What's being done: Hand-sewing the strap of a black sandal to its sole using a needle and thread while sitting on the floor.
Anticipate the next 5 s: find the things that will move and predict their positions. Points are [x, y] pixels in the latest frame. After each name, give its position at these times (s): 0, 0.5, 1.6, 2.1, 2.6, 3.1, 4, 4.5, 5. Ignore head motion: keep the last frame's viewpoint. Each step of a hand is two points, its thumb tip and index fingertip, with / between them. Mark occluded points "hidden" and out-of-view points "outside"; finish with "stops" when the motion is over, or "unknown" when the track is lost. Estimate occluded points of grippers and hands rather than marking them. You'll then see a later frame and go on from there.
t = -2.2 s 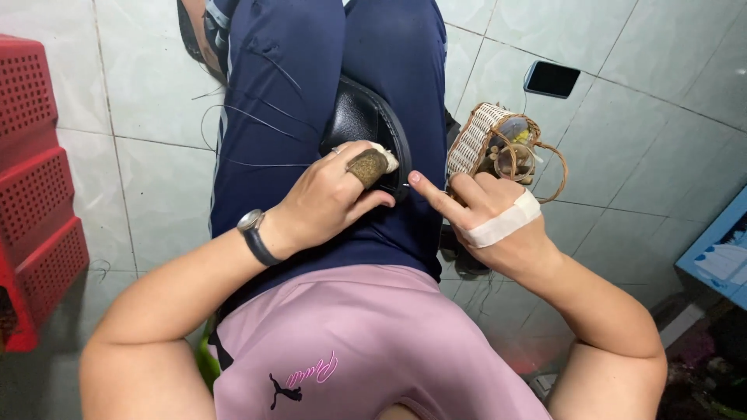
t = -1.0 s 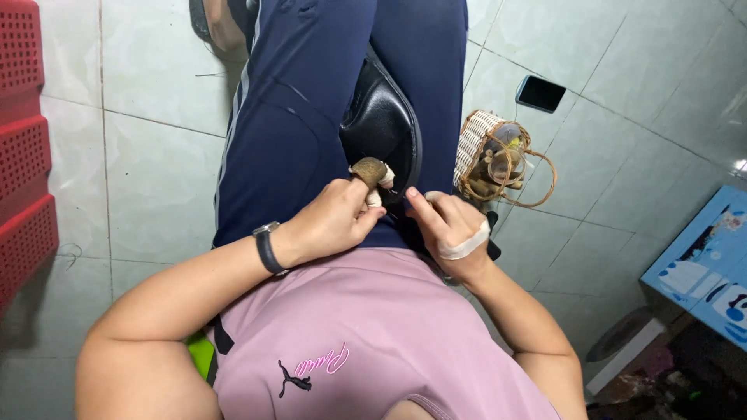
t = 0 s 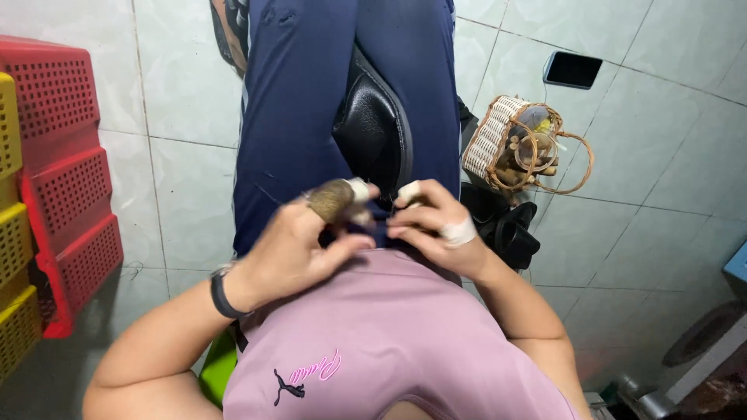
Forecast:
black sandal: [375, 126] [375, 126] [375, 126] [374, 113] [374, 111] [377, 117] [367, 122] [373, 131] [373, 131]
wooden-handled sewing awl: hidden hidden [451, 194] [451, 186] [427, 187] [408, 188] hidden hidden [446, 203]
black sewing thread: [383, 213] [392, 193] [319, 144] [291, 132] [291, 132] [269, 185] [271, 178] [402, 204] [388, 191]
left hand: [356, 215]/[340, 200] [279, 168]/[282, 109] [191, 85]/[161, 80] [400, 187]/[383, 165] [399, 181]/[383, 162] [386, 225]/[369, 222] [382, 209]/[372, 181] [363, 193]/[341, 179] [355, 198]/[348, 165]
right hand: [399, 227]/[397, 224] [621, 189]/[632, 167] [432, 204]/[417, 182] [446, 191]/[411, 173] [420, 196]/[404, 174] [422, 203]/[411, 184] [402, 226]/[397, 219] [439, 253]/[442, 247] [422, 211]/[437, 164]

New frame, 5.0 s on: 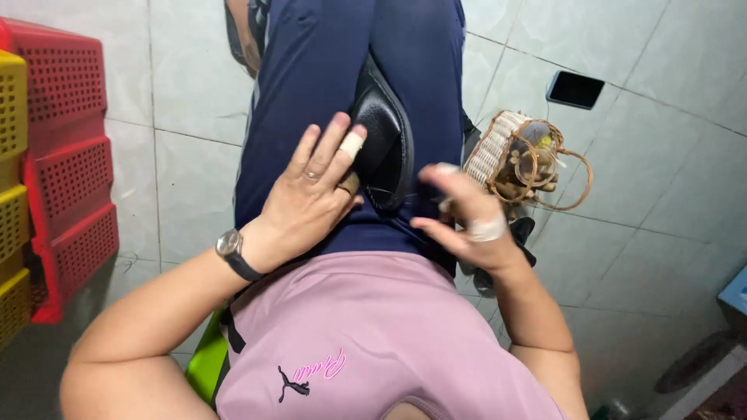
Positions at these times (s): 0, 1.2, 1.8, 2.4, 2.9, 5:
black sandal: [384, 140] [384, 140] [378, 115] [366, 120] stops
wooden-handled sewing awl: [447, 210] [446, 199] [436, 196] [418, 198] [403, 200] hidden
black sewing thread: [391, 196] [381, 187] [292, 127] [295, 135] [261, 173] [380, 198]
left hand: [358, 200]/[353, 168] [356, 169]/[354, 160] [401, 196]/[383, 175] [399, 201]/[379, 179] [382, 229]/[391, 220] [355, 180]/[346, 162]
right hand: [423, 218]/[441, 172] [434, 205]/[412, 185] [432, 205]/[411, 185] [414, 200]/[404, 177] [407, 213]/[401, 188] [713, 164]/[720, 145]

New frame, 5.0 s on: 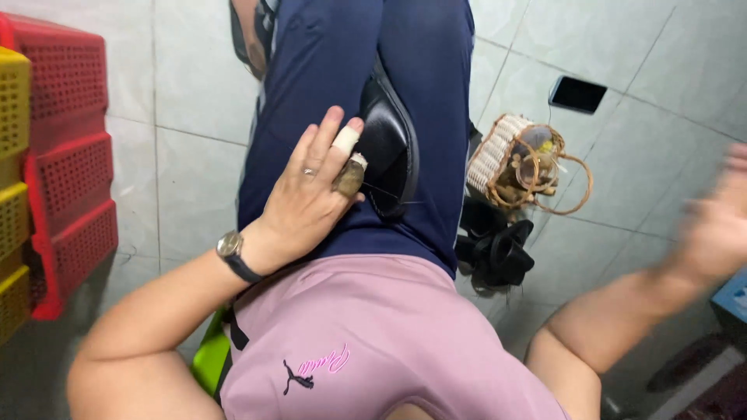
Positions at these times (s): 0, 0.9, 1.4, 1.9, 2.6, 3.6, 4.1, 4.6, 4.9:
black sandal: [389, 140] [389, 140] [389, 140] [395, 117] [388, 125] [393, 129] [401, 139] stops
wooden-handled sewing awl: hidden hidden [452, 194] [448, 201] [429, 199] [476, 228] [593, 253] [700, 276] [460, 215]
black sewing thread: [391, 198] [377, 185] [369, 177] [316, 113] [239, 141] [422, 211] [281, 197] [322, 171] [385, 193]
left hand: [367, 180]/[357, 161] [413, 170]/[430, 130] [314, 140]/[317, 128] [413, 195]/[396, 171] [390, 205]/[376, 219] [414, 212]/[407, 203] [401, 238]/[397, 221] [201, 108]/[194, 77] [371, 199]/[369, 173]
right hand: [731, 176]/[739, 157] [428, 193]/[420, 167] [448, 204]/[425, 184] [447, 204]/[421, 183] [429, 206]/[426, 180] [474, 248]/[451, 213] [396, 219]/[389, 216] [737, 265]/[722, 274] [427, 229]/[438, 183]

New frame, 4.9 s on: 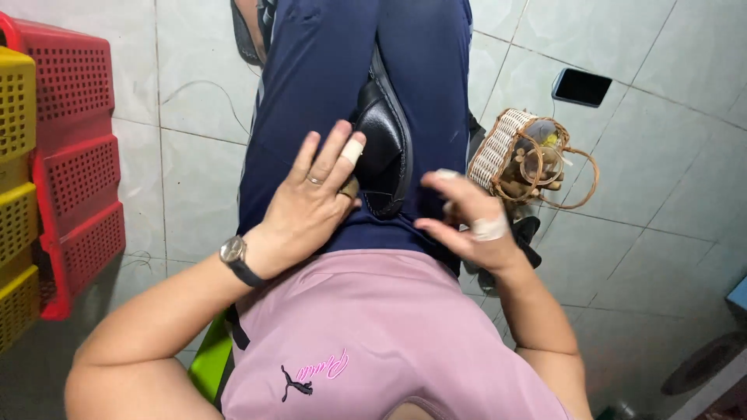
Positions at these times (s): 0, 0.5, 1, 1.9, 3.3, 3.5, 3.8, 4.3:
black sandal: [383, 138] [383, 138] [383, 138] [378, 116] [375, 132] stops
wooden-handled sewing awl: [449, 211] [449, 207] [449, 203] [424, 192] hidden hidden hidden [701, 213]
black sewing thread: [376, 192] [295, 139] [212, 84] [282, 120] [293, 129] [298, 131] [293, 135] [309, 159]
left hand: [361, 197]/[358, 172] [386, 70]/[388, 98] [148, 62]/[126, 56] [399, 201]/[376, 177] [390, 204]/[375, 200] [371, 231]/[363, 219] [385, 229]/[395, 168] [216, 107]/[192, 97]
right hand: [417, 226]/[427, 180] [415, 181]/[396, 167] [432, 211]/[421, 185] [422, 204]/[403, 183] [427, 224]/[420, 212] [424, 230]/[418, 227] [396, 218]/[387, 210] [746, 176]/[744, 188]

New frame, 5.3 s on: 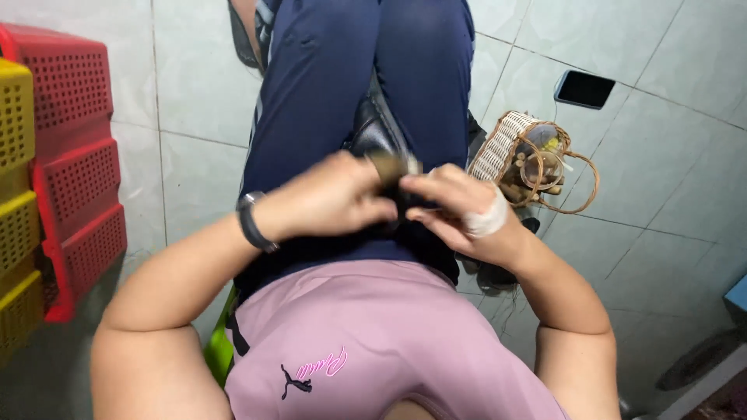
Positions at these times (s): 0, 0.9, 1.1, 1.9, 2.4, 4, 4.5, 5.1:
black sandal: [378, 128] [379, 137] [378, 136] [373, 149] stops
wooden-handled sewing awl: hidden [444, 207] [438, 212] [407, 213] hidden [692, 228] [431, 235] [458, 221]
black sewing thread: hidden [293, 159] [293, 159] [369, 221] [282, 209] [301, 184] [338, 198] [387, 216]
left hand: [397, 210]/[398, 188] [395, 216]/[367, 196] [401, 216]/[367, 193] [331, 212]/[302, 212] [382, 238]/[394, 222] [199, 130]/[173, 129] [379, 245]/[389, 256] [370, 228]/[370, 216]
right hand: [416, 213]/[410, 179] [440, 212]/[412, 199] [438, 218]/[411, 197] [413, 226]/[411, 211] [406, 228]/[402, 212] [743, 217]/[735, 236] [414, 214]/[403, 199] [437, 237]/[421, 227]

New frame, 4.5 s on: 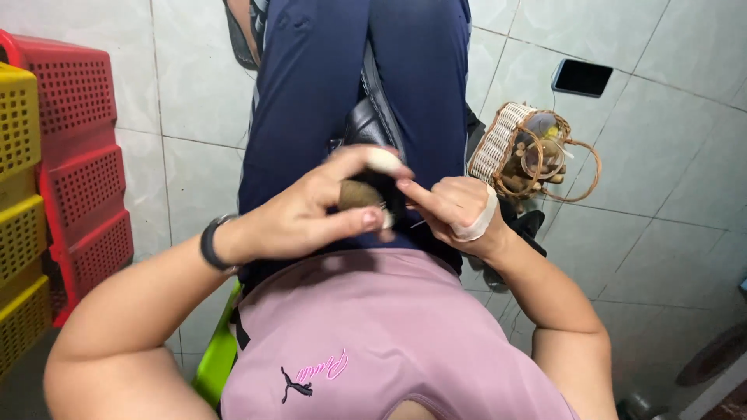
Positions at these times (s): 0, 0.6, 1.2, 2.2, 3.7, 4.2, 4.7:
black sandal: [371, 128] [371, 128] [376, 133] [369, 131] [370, 131] [370, 153] [360, 173]
wooden-handled sewing awl: [432, 218] [458, 200] [448, 200] [417, 201] hidden hidden hidden
black sewing thread: [338, 185] [387, 200] [285, 161] [286, 182] [287, 186] [337, 201] hidden
left hand: [377, 219]/[388, 233] [370, 210]/[370, 199] [393, 206]/[373, 189] [391, 228]/[366, 222] [403, 219]/[404, 189] [149, 148]/[51, 76] [355, 245]/[345, 180]
right hand: [414, 199]/[403, 183] [437, 218]/[420, 208] [440, 208]/[412, 192] [425, 207]/[406, 183] [579, 247]/[596, 249] [501, 241]/[497, 204] [403, 241]/[388, 216]

